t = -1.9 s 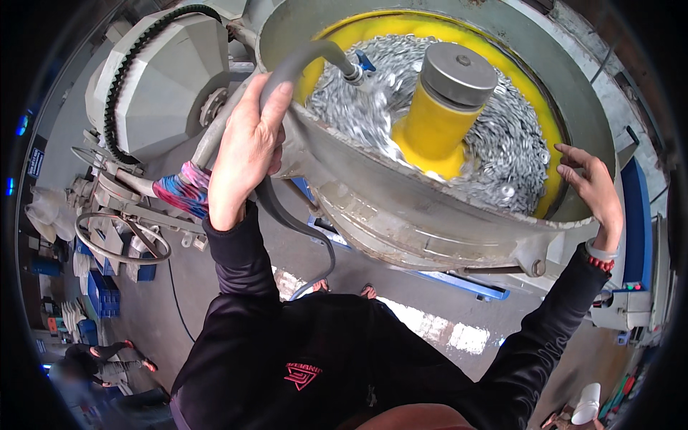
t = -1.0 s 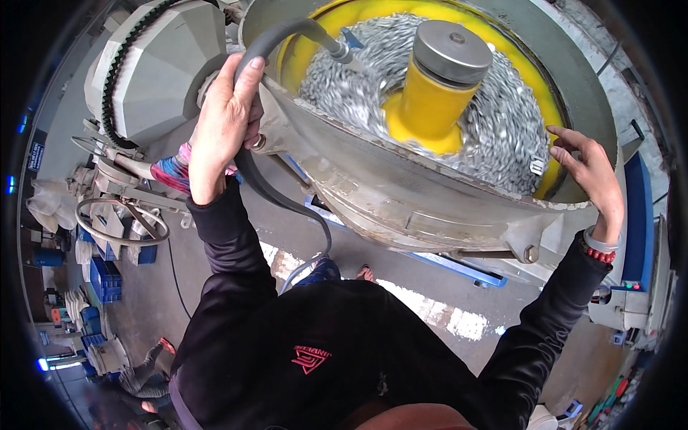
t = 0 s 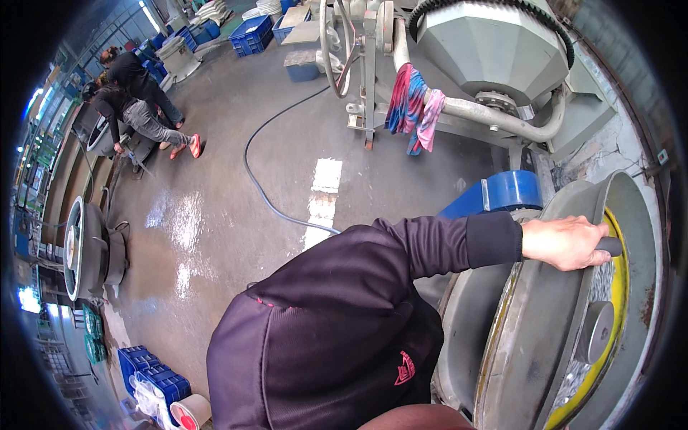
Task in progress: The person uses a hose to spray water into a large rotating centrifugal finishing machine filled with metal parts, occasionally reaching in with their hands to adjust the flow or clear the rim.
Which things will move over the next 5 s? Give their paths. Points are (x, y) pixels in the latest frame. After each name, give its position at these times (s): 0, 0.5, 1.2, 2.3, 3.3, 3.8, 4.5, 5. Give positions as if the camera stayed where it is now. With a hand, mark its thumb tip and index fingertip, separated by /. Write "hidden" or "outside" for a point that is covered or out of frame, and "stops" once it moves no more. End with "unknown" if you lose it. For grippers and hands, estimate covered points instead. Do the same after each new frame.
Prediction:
gray rubber hose with blue valve: (609, 246) (607, 245) (599, 234) (597, 232) (597, 234) (596, 231) (597, 232) (600, 226)
left hand: (602, 261)/(594, 241) (602, 258)/(599, 242) (603, 247)/(593, 242) (600, 248)/(591, 237) (601, 252)/(590, 238) (600, 251)/(589, 235) (602, 252)/(590, 235) (597, 238)/(591, 225)
right hand: outside/(569, 423) outside/(560, 429) outside/(553, 428) outside/(555, 426) outside/(554, 427) outside/(554, 427) outside/(554, 427) (547, 429)/(560, 420)

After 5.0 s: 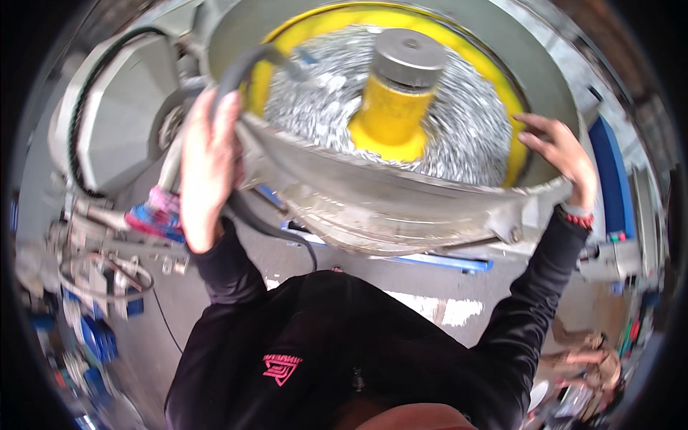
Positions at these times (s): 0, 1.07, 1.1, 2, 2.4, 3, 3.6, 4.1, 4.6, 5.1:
right hand: (526, 140)/(522, 116) (545, 119)/(555, 90) (544, 120)/(553, 91) (531, 141)/(531, 118) stops

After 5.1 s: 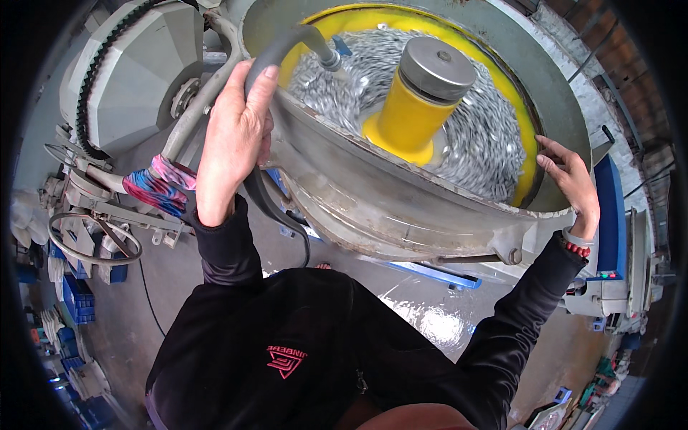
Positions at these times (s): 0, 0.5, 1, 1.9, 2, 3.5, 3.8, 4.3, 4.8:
gray rubber hose with blue valve: (263, 62) (262, 62) (262, 63) (260, 55) (267, 53) (277, 53) (266, 61) stops

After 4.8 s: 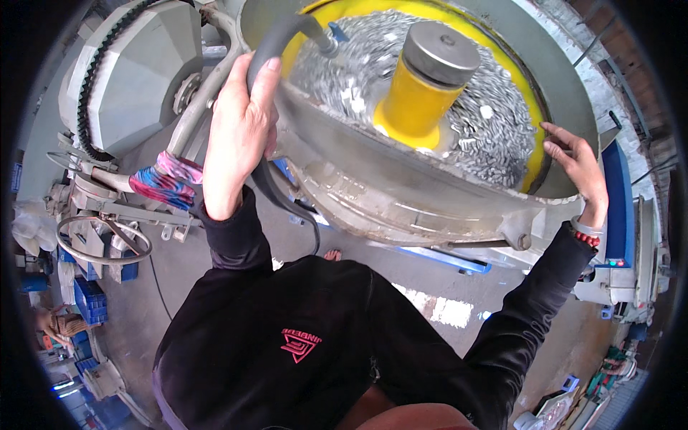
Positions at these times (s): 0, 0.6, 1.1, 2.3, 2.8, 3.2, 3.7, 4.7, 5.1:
gray rubber hose with blue valve: (265, 54) (266, 56) (264, 57) (265, 53) (263, 55) (265, 59) (265, 60) (259, 59) (283, 43)
left hand: (278, 61)/(276, 62) (280, 62)/(276, 64) (279, 63)/(275, 63) (272, 57)/(275, 64) (277, 60)/(274, 63) (283, 63)/(277, 63) (282, 63)/(276, 63) (275, 63)/(269, 63) (238, 68)/(236, 61)

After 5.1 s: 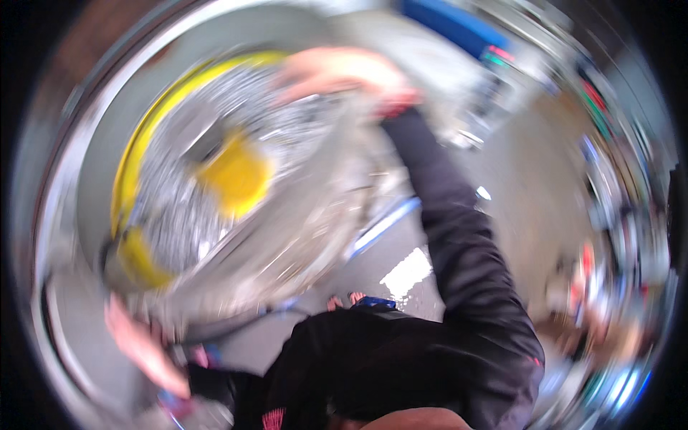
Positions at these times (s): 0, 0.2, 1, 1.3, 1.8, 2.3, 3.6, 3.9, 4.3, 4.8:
gray rubber hose with blue valve: (111, 274) (105, 244) (101, 289) (101, 294) (105, 305) stops
left hand: (113, 318)/(110, 310) (114, 312)/(96, 302) (101, 310)/(107, 307) (111, 315)/(113, 309) (111, 306)/(111, 299) (110, 307)/(110, 300) (112, 306)/(111, 300) (112, 306)/(114, 299) (112, 305)/(111, 297) (113, 311)/(113, 303)
right hand: (272, 99)/(266, 88) (247, 114)/(247, 98) (227, 124)/(226, 110) (265, 107)/(257, 96) (279, 95)/(269, 84) (277, 97)/(267, 87) (282, 94)/(273, 85) (282, 95)/(272, 86) (286, 95)/(274, 85) (289, 96)/(276, 87)

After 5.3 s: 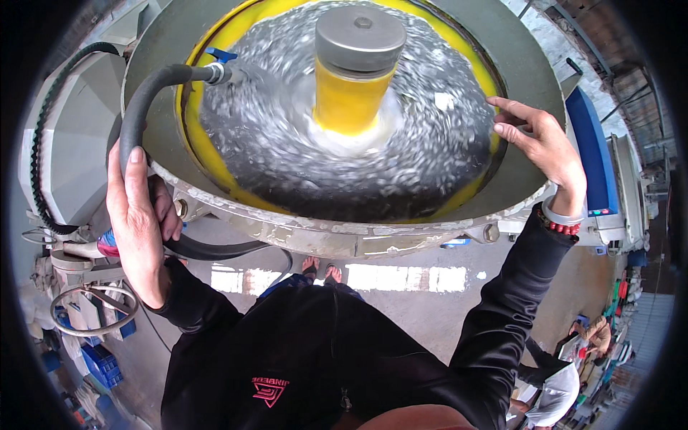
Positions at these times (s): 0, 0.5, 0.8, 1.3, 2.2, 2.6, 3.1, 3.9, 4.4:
gray rubber hose with blue valve: (133, 127) (133, 128) (140, 112) (181, 78) (180, 78) (172, 73) (181, 68) (138, 133) (140, 122)
left hand: (135, 146)/(143, 132) (139, 142)/(153, 130) (144, 144)/(150, 127) (168, 132)/(181, 105) (159, 128)/(155, 104) (151, 127)/(139, 108) (149, 132)/(130, 112) (143, 144)/(150, 125) (142, 142)/(149, 128)
right hand: (499, 130)/(494, 103) (510, 100)/(512, 70) (529, 103)/(516, 79) (506, 65)/(471, 64) (453, 83)/(452, 66) (452, 81)/(452, 67) (465, 90)/(464, 74) (505, 114)/(499, 90) (507, 114)/(501, 91)

